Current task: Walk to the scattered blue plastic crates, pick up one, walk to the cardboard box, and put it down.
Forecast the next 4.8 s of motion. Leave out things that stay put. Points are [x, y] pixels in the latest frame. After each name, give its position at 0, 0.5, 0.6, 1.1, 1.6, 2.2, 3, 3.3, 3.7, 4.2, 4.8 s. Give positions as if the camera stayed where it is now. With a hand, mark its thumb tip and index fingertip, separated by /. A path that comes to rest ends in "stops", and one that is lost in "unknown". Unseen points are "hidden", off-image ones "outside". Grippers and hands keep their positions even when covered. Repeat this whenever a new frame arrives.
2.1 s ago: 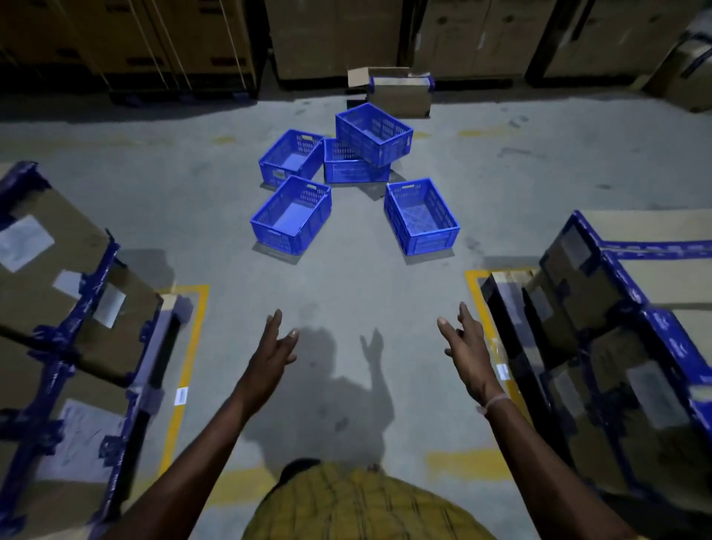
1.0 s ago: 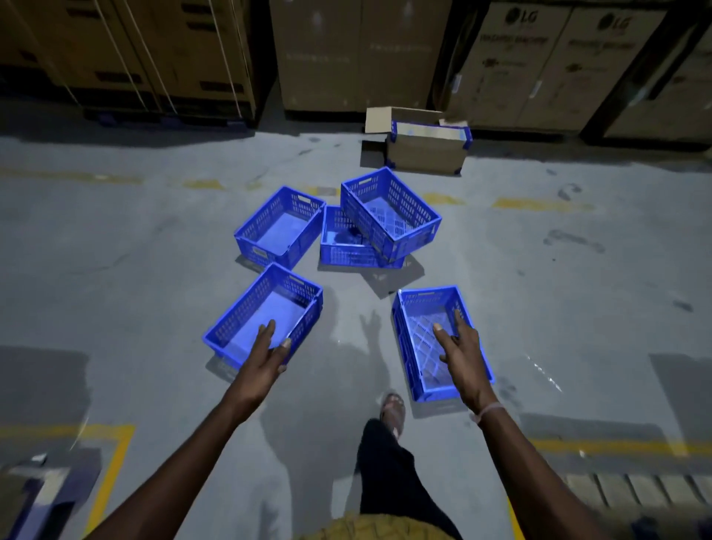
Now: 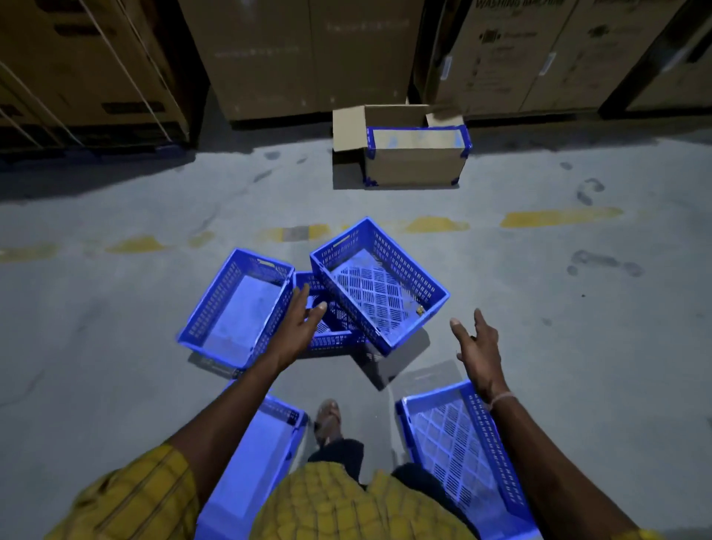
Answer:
blue plastic crate with lattice bottom: [378, 284] [378, 284] [378, 284] [379, 286] [378, 292] [416, 284] [499, 433] outside outside outside hidden
left hand: [326, 305]/[309, 282] [345, 234]/[333, 222] [349, 232]/[338, 221] [360, 240]/[351, 228] [353, 240]/[351, 223] [377, 220]/[387, 202] [488, 311]/[521, 304] [581, 450]/[621, 454] outside outside unknown
right hand: [455, 319]/[476, 310] [437, 267]/[457, 272] [437, 269]/[456, 274] [419, 295]/[436, 295] [418, 313]/[436, 301] [471, 317]/[491, 302] outside outside outside unknown

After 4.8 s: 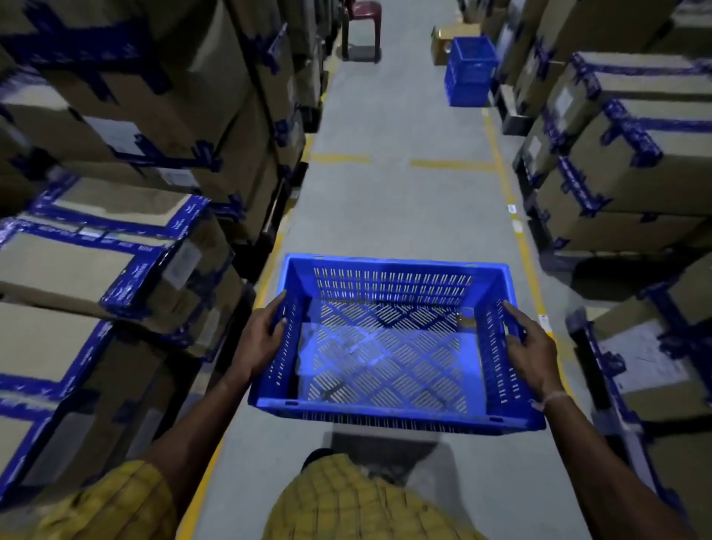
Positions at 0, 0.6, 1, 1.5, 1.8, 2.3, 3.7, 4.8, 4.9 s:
blue plastic crate with lattice bottom: [396, 343] [407, 195] [425, 137] [446, 74] [445, 56] [444, 24] outside outside outside
left hand: [284, 319]/[283, 292] [333, 174]/[334, 166] [358, 121]/[362, 111] [389, 71]/[389, 62] [396, 50]/[397, 45] [402, 15]/[405, 11] outside outside outside
right hand: [510, 339]/[507, 308] [492, 201]/[489, 176] [494, 141]/[494, 123] [508, 69]/[507, 56] [500, 53]/[499, 40] [492, 28]/[493, 20] outside [490, 7]/[499, 2] [490, 12]/[500, 8]

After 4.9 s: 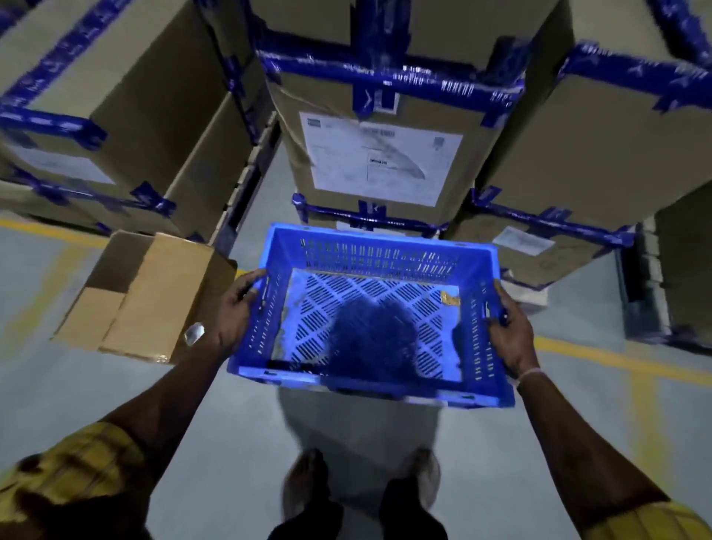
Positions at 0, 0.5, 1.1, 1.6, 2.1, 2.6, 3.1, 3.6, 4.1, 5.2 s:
left hand: [257, 292]/[264, 280] [277, 286]/[276, 270] [285, 289]/[280, 266] [283, 301]/[280, 267] [278, 307]/[280, 270] [284, 302]/[282, 265] [321, 333]/[316, 292] [510, 431]/[503, 368] outside outside
right hand: [493, 322]/[496, 285] [468, 321]/[477, 298] [460, 325]/[475, 298] [457, 338]/[477, 309] [450, 350]/[476, 314] [456, 347]/[477, 311] [465, 381]/[497, 342] outside outside unknown

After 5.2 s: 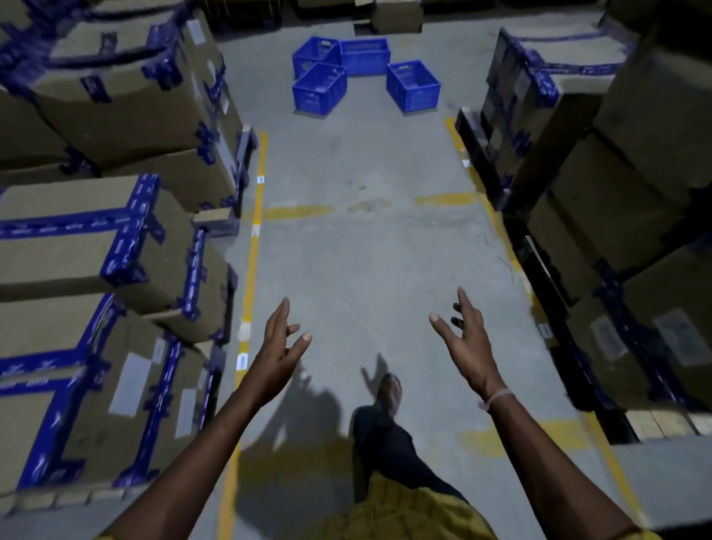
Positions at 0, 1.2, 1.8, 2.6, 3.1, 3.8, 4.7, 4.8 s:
left hand: [309, 332]/[287, 298] [309, 49]/[302, 39] outside outside outside [318, 4]/[307, 3] [312, 82]/[303, 89] [311, 90]/[302, 92]
right hand: [434, 315]/[462, 287] [379, 47]/[394, 47] outside outside outside outside [330, 66]/[326, 64] [329, 68]/[325, 66]

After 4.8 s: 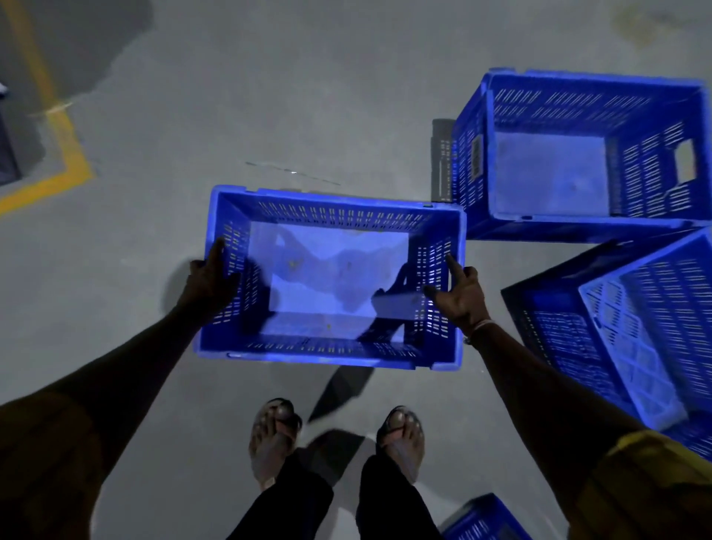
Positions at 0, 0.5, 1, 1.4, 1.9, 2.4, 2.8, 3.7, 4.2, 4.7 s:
blue plastic crate with solid bottom: [334, 278] [319, 258] [39, 39] hidden hidden hidden hidden hidden hidden hidden
left hand: [239, 276]/[217, 243] [149, 255]/[137, 214] unknown
right hand: [425, 290]/[450, 258] [453, 254]/[484, 203] unknown

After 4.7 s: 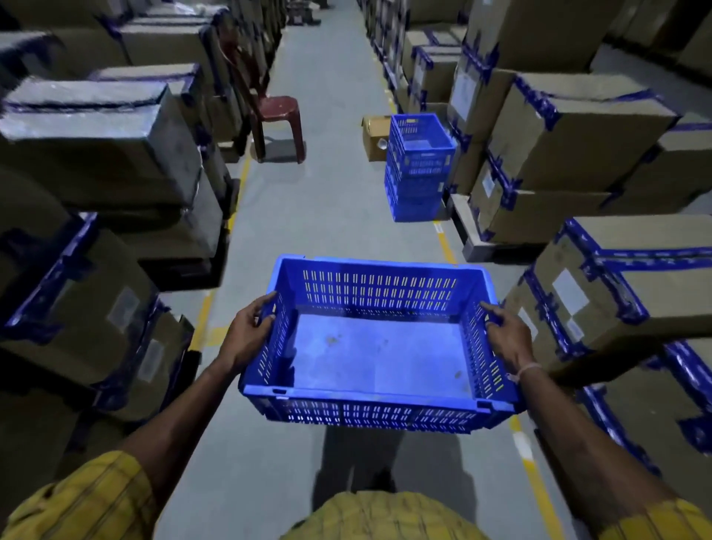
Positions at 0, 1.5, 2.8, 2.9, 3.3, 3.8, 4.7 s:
blue plastic crate with solid bottom: [380, 343] [375, 106] [415, 82] [417, 85] [421, 93] stops
left hand: [271, 318]/[278, 294] [333, 87]/[337, 83] [405, 68]/[412, 65] [409, 73]/[415, 72] [417, 82]/[424, 79] [417, 81]/[422, 81] [413, 95]/[425, 85]
right hand: [491, 323]/[482, 302] [427, 107]/[426, 104] [437, 103]/[449, 94] [438, 104]/[449, 95] [439, 112]/[449, 110] [437, 114]/[447, 113] [431, 120]/[448, 111]

